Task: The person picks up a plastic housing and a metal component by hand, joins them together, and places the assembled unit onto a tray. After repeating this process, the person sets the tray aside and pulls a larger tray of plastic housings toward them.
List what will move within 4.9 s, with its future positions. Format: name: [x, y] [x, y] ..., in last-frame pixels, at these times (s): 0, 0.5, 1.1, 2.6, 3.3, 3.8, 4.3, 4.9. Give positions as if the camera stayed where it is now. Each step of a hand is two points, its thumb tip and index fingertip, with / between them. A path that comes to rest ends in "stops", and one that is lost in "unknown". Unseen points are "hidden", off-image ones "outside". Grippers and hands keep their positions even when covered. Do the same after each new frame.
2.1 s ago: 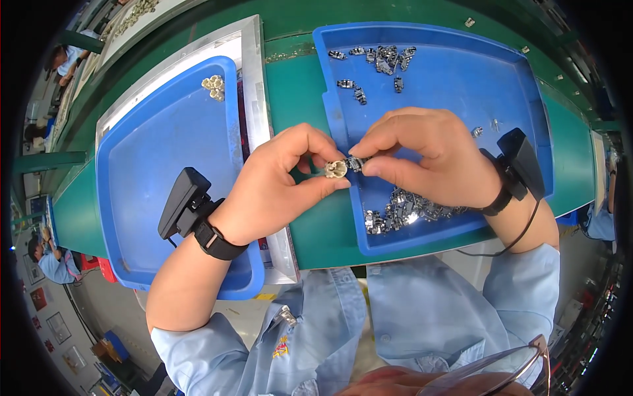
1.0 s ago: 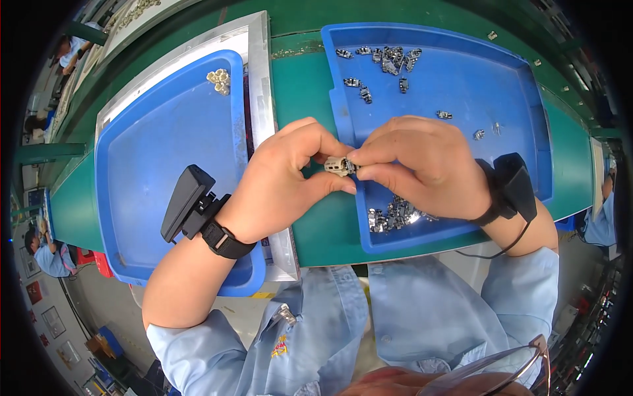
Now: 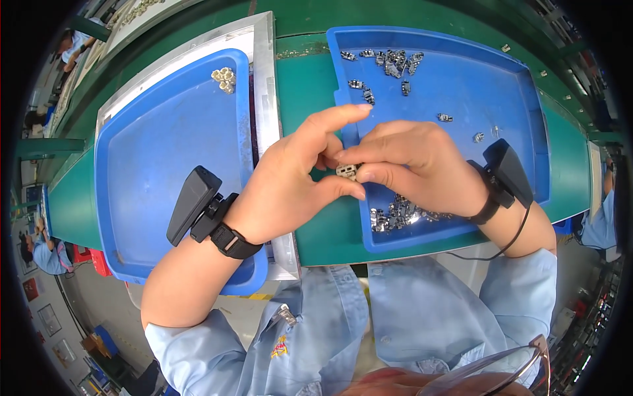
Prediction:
cream plastic housing: [346, 172] [353, 40] [433, 17] [463, 25] stops
cream plastic housing: hidden hidden hidden [349, 158] [343, 154] [348, 164] [351, 166] [353, 171]
left hand: [350, 193]/[359, 108] [321, 120]/[303, 65] [242, 86]/[230, 77] [348, 172]/[345, 151] [334, 161]/[350, 148] [339, 167]/[353, 156] [341, 169]/[354, 156] [347, 178]/[348, 147]
right hand: [365, 182]/[343, 154] [376, 44]/[371, 33] [424, 4]/outside [379, 174]/[365, 157] [385, 174]/[373, 156] [381, 175]/[371, 160] [379, 177]/[370, 165] [368, 185]/[360, 160]

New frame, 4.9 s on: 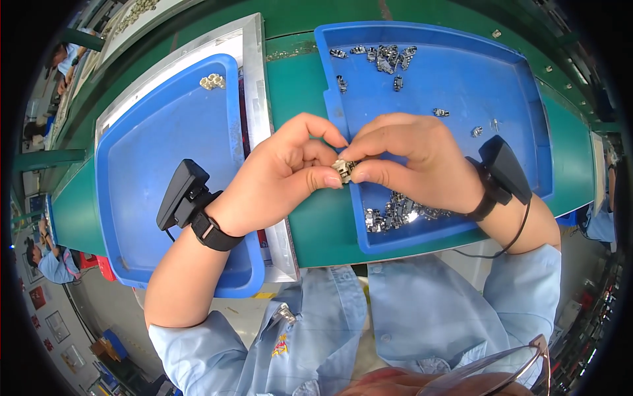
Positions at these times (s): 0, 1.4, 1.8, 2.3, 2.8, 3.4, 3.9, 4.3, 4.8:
cream plastic housing: [343, 170] hidden [444, 6] stops
cream plastic housing: hidden [214, 82] [206, 72] [319, 124] [335, 141] [340, 147] [343, 144] [336, 136] [338, 144]
small metal component: hidden hidden hidden [384, 93] [379, 133] [364, 146] [365, 146] [365, 148] [363, 153]
left hand: [338, 178]/[339, 146] [218, 86]/[208, 77] [226, 68]/[211, 58] [334, 131]/[339, 106] [340, 154]/[345, 132] [344, 164]/[344, 142] [346, 164]/[348, 143] [343, 157]/[347, 138] [341, 166]/[342, 140]
right hand: [360, 184]/[350, 159] [410, 7]/outside [403, 78]/[396, 64] [395, 96]/[377, 86] [389, 129]/[376, 122] [384, 155]/[373, 141] [387, 156]/[379, 142] [387, 157]/[380, 143] [385, 163]/[378, 148]

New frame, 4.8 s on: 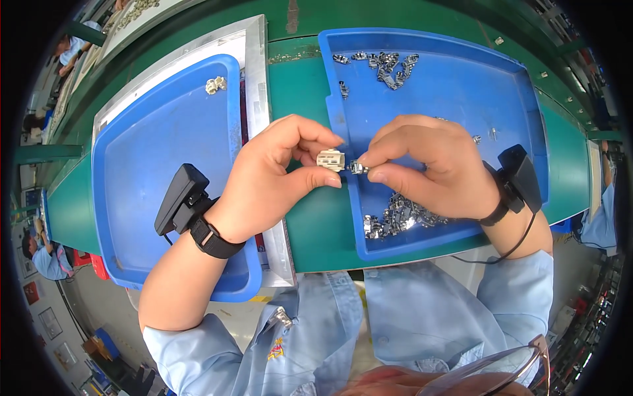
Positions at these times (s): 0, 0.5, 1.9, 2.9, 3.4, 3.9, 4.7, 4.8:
cream plastic housing: [331, 160] [336, 163] [351, 135] [448, 15] stops
cream plastic housing: hidden hidden hidden hidden [217, 83] [211, 91] [328, 159] [329, 156]
left hand: [335, 179]/[336, 152] [335, 179]/[329, 158] [344, 170]/[336, 125] [279, 91]/[281, 79] [210, 92]/[204, 80] [218, 91]/[216, 77] [332, 179]/[346, 153] [333, 175]/[347, 147]
right hand: [378, 178]/[372, 164] [373, 178]/[368, 164] [368, 139]/[357, 116] [391, 77]/[385, 64] [400, 110]/[383, 103] [397, 116]/[385, 112] [387, 122]/[379, 118] [385, 132]/[374, 124]

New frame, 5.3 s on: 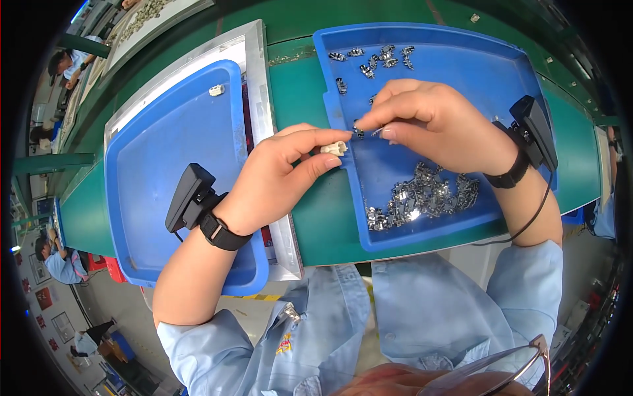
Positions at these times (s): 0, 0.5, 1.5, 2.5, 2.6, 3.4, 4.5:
cream plastic housing: [334, 149] [334, 152] [337, 160] [357, 102] [365, 83] hidden [507, 36]
small metal component: [378, 132] [366, 127] [353, 160] hidden hidden hidden hidden
left hand: [336, 162]/[348, 138] [336, 165]/[345, 142] [330, 164]/[341, 153] [330, 142]/[332, 100] [327, 133]/[326, 94] [331, 122]/[335, 108] [207, 87]/[204, 79]
right hand: [392, 132]/[366, 120] [383, 128]/[362, 118] [366, 166]/[353, 150] [366, 128]/[356, 101] [370, 111]/[361, 85] [389, 33]/[384, 19] [402, 95]/[398, 86]

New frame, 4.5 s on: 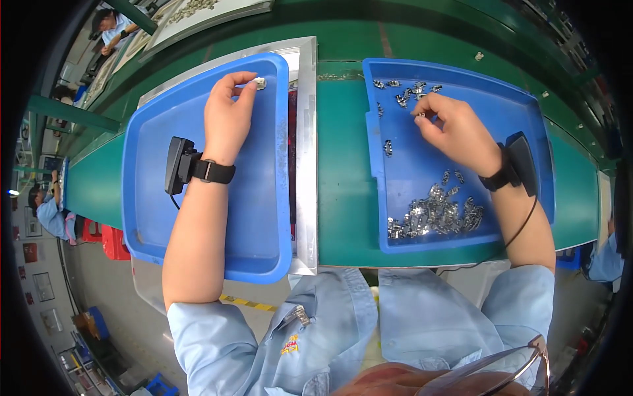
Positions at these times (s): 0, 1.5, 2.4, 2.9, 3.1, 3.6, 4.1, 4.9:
cream plastic housing: [258, 83] [366, 148] [377, 149] [345, 172] [335, 180] [352, 132] [366, 159] [374, 155]
small metal component: [420, 116] [391, 147] [385, 157] [399, 130] [390, 139] [388, 139] [380, 168] [381, 166]
left hand: [253, 85]/[252, 77] [362, 145]/[367, 148] [360, 154]/[371, 148] [352, 191]/[352, 168] [326, 198]/[334, 172] [346, 157]/[348, 144] [363, 186]/[359, 161] [359, 179]/[368, 158]
right hand: [423, 124]/[421, 116] [401, 161]/[392, 147] [400, 168]/[394, 155] [412, 143]/[409, 132] [405, 143]/[402, 135] [401, 144]/[397, 135] [397, 177]/[393, 163] [397, 177]/[395, 164]

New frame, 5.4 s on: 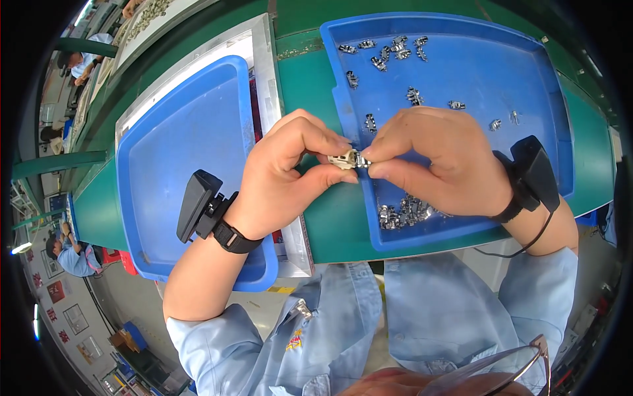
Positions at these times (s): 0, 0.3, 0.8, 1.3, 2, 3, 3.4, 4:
cream plastic housing: [343, 160] [342, 163] [356, 183] [350, 175] outside outside hidden hidden
white metal-edged tray: [208, 156] [208, 156] [208, 156] [208, 156] [208, 156] [208, 156] [204, 171] [205, 165]
left hand: [347, 174]/[335, 152] [349, 177]/[338, 155] [354, 192]/[350, 170] [357, 186]/[355, 129] [357, 149]/[347, 98] [179, 251]/[160, 237] [200, 251]/[163, 249] [187, 252]/[179, 242]
right hand: [384, 174]/[382, 161] [385, 175]/[385, 161] [369, 196]/[373, 158] [372, 190]/[365, 160] outside [313, 199]/[285, 166] [276, 163]/[247, 165] [308, 185]/[249, 167]

